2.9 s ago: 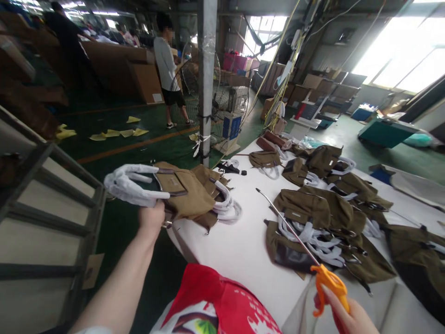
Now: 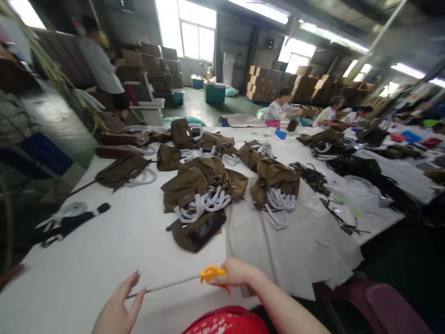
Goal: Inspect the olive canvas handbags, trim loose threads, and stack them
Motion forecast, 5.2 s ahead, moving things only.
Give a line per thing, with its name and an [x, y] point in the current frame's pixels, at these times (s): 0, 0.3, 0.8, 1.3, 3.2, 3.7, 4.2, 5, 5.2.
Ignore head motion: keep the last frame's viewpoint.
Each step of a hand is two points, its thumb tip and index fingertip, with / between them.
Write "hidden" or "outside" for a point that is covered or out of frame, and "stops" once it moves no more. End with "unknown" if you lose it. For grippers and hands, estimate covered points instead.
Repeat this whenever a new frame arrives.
orange air blow gun: [214, 276] [177, 274] [177, 274] [177, 274] [177, 274] [177, 274] [177, 274] [206, 243] [192, 284]
olive canvas handbag: [184, 188] [184, 188] [179, 194] [127, 310] [183, 274] [164, 299] [111, 300] outside outside
left hand: [143, 288]/[139, 274] outside [79, 301]/[81, 288] [101, 286]/[118, 270] unknown
right hand: [211, 284]/[221, 287] [179, 248]/[187, 246] [169, 215]/[173, 215] [77, 264]/[78, 273] [202, 257]/[204, 259] [181, 290]/[182, 285] [160, 300]/[165, 299] [194, 273]/[193, 283] [175, 312]/[199, 313]

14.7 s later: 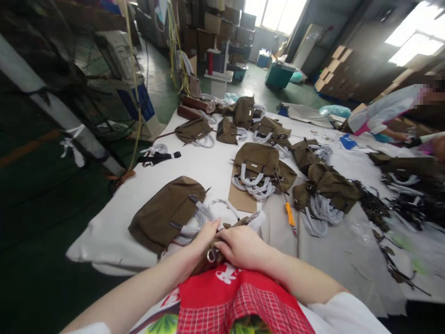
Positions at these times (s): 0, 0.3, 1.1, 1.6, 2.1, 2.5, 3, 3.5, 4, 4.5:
olive canvas handbag: [219, 249] [224, 242] [225, 240] [214, 226] [201, 221] [199, 222] [201, 223] [202, 221] [204, 228] [208, 234]
right hand: [215, 246]/[220, 244] [222, 249]/[225, 239] [250, 220]/[243, 216] [233, 242]/[236, 244] [214, 245]/[206, 239] [194, 254]/[201, 262] [178, 270]/[183, 255] [193, 250]/[202, 257] [216, 235]/[222, 245] [211, 244]/[208, 243]

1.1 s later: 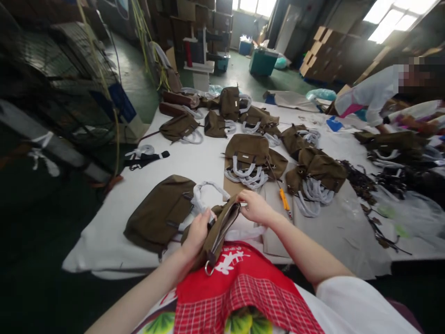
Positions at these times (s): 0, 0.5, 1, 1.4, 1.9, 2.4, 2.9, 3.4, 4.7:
olive canvas handbag: [221, 232] [208, 220] [192, 217] [190, 219] [191, 219] [193, 217] [195, 224] [199, 229] [199, 217]
left hand: [212, 207]/[215, 221] [196, 213]/[193, 210] unknown
right hand: [244, 210]/[237, 207] [228, 233]/[231, 234] [205, 239]/[198, 234] [187, 250]/[196, 256] [172, 267]/[176, 252] [186, 246]/[196, 252] [208, 228]/[215, 237] [202, 238]/[199, 237] [215, 230]/[204, 231]

